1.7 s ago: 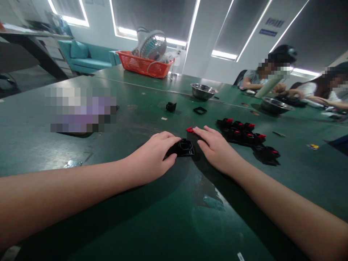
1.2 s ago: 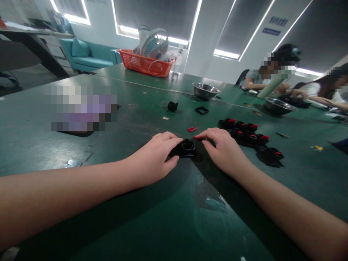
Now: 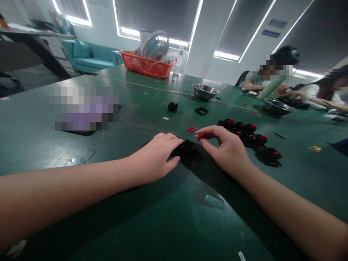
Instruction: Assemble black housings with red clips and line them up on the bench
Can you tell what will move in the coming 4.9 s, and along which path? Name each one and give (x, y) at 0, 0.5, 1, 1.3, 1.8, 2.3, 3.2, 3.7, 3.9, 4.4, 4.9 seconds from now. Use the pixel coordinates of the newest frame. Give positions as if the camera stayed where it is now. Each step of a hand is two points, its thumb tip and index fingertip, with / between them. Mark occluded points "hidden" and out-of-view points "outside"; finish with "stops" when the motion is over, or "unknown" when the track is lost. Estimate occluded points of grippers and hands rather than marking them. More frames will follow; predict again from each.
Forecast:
red clip: (198, 138) (197, 141) (194, 140) (194, 140) (194, 140) (194, 140) (194, 140) (194, 140) (193, 142) stops
right hand: (203, 139)/(197, 135) (198, 145)/(194, 134) (197, 143)/(190, 139) (196, 143)/(189, 139) (196, 143)/(188, 139) (197, 143)/(189, 139) (196, 142)/(190, 137) (195, 143)/(193, 137) (194, 145)/(191, 140) (193, 147)/(189, 142) (193, 147)/(188, 142)

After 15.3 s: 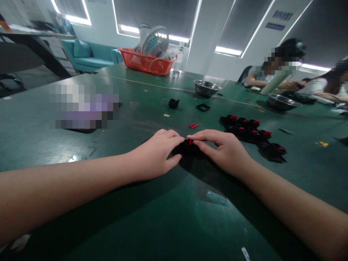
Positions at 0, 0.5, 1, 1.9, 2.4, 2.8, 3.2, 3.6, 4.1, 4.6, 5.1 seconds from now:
right hand: (196, 142)/(187, 139) (197, 143)/(190, 144) (197, 143)/(191, 144) (198, 144)/(192, 145) (198, 144)/(193, 145) (199, 141)/(193, 142) (200, 139)/(193, 140) (199, 139)/(194, 142) (198, 139)/(194, 142) (197, 139)/(196, 141) (197, 138)/(199, 135)

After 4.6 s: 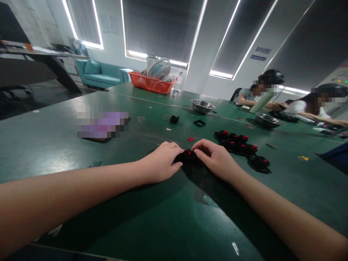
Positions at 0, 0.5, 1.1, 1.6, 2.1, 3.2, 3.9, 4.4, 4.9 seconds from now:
left hand: (181, 163)/(184, 156) (180, 163)/(184, 157) (178, 162)/(184, 149) (177, 163)/(185, 141) (179, 162)/(186, 136) (174, 156)/(185, 141) (177, 156)/(186, 144) stops
right hand: (195, 150)/(193, 152) (195, 150)/(196, 147) (193, 151)/(197, 148) (190, 163)/(186, 151) (194, 162)/(190, 153) (193, 158)/(189, 147) (192, 160)/(191, 146) (197, 159)/(187, 151) (197, 157)/(189, 150)

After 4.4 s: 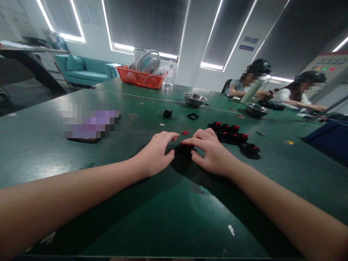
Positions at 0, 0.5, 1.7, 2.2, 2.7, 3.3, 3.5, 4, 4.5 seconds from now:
black plastic housing: (185, 149) (186, 149) (201, 146) (213, 148) (225, 148) (233, 149) (235, 149) stops
right hand: (191, 151)/(181, 144) (192, 150)/(183, 143) (203, 147)/(199, 142) (213, 147)/(211, 142) (226, 147)/(221, 143) (235, 147)/(230, 145) (237, 147)/(232, 145) (240, 148)/(234, 144) (237, 142)/(236, 137)

